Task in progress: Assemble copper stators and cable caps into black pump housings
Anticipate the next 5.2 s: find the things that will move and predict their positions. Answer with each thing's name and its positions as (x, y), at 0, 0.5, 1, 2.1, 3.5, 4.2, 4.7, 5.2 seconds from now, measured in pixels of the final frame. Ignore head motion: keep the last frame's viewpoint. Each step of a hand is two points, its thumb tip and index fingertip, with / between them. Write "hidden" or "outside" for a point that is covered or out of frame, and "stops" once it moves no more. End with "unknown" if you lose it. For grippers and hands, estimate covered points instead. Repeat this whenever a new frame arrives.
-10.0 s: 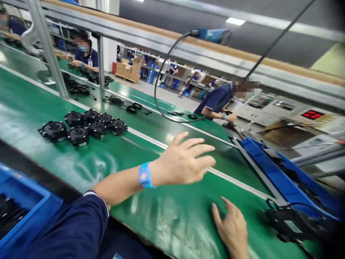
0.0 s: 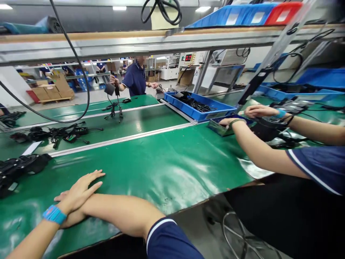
left hand: (101, 182)/(103, 173) (105, 184)/(106, 174) (96, 184)/(102, 177) (111, 181)/(115, 175) (99, 187)/(104, 172) (95, 190)/(102, 172) (98, 190)/(104, 174) (98, 192)/(104, 173)

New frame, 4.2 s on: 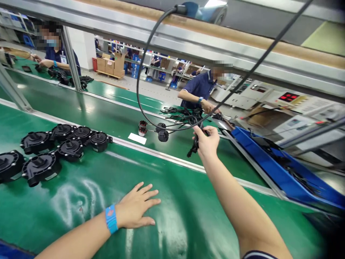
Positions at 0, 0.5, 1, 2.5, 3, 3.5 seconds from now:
copper stator wired to black cable cap: hidden (164, 143) (165, 138) (145, 211) (144, 211) (146, 216)
copper stator wired to black cable cap: hidden (162, 136) (165, 135) (144, 186) (142, 186) (144, 190)
left hand: (156, 227)/(161, 201) (155, 225)/(161, 203) (155, 227)/(161, 202) (153, 223)/(151, 215) (141, 195)/(149, 195) (148, 221)/(148, 212)
right hand: (194, 126)/(204, 130) (182, 156)/(189, 144) (162, 142)/(165, 137) (174, 206)/(170, 203) (169, 196)/(176, 201) (175, 193)/(170, 181)

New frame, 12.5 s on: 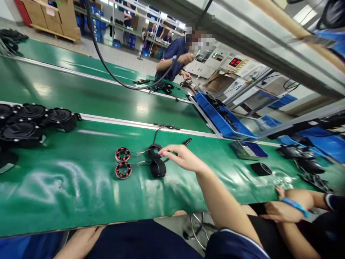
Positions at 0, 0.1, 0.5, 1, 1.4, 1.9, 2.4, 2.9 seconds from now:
black pump housing: (62, 119) (62, 119) (62, 119) (62, 119) (60, 118) (84, 141) (126, 190) (129, 189)
copper stator wired to black cable cap: (123, 170) (123, 170) (124, 169) (124, 174) (121, 174) (128, 182) (144, 189) (144, 187)
right hand: (163, 154)/(159, 156) (166, 158)/(160, 160) (139, 161)/(139, 168) (138, 169)/(135, 173) (129, 178)/(123, 175) (132, 192)/(121, 175) (140, 208)/(142, 178) (140, 207)/(140, 177)

